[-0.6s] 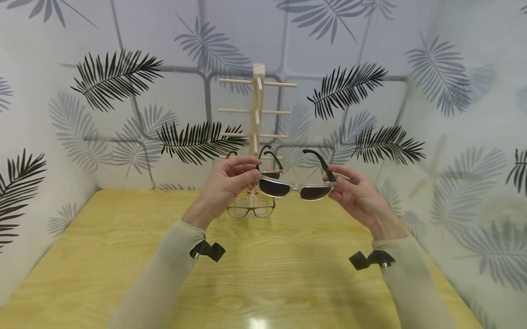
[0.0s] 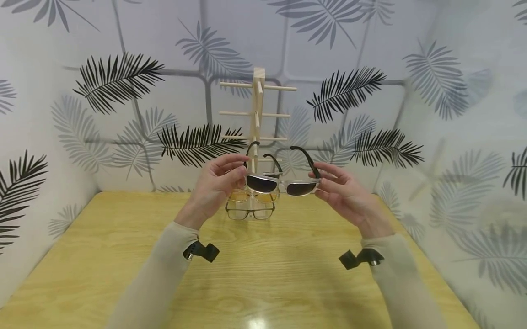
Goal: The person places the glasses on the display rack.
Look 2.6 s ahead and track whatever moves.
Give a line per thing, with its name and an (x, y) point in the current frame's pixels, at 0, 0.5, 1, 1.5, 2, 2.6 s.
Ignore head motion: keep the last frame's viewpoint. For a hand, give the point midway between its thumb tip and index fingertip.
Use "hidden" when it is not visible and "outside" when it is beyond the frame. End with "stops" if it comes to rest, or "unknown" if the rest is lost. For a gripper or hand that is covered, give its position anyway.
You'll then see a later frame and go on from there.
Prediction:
silver-framed sunglasses with black arms: (282, 184) (265, 171) (259, 160) (256, 157) stops
left hand: (250, 165) (234, 154) (229, 147) stops
right hand: (314, 171) (300, 158) (292, 149) (287, 146) stops

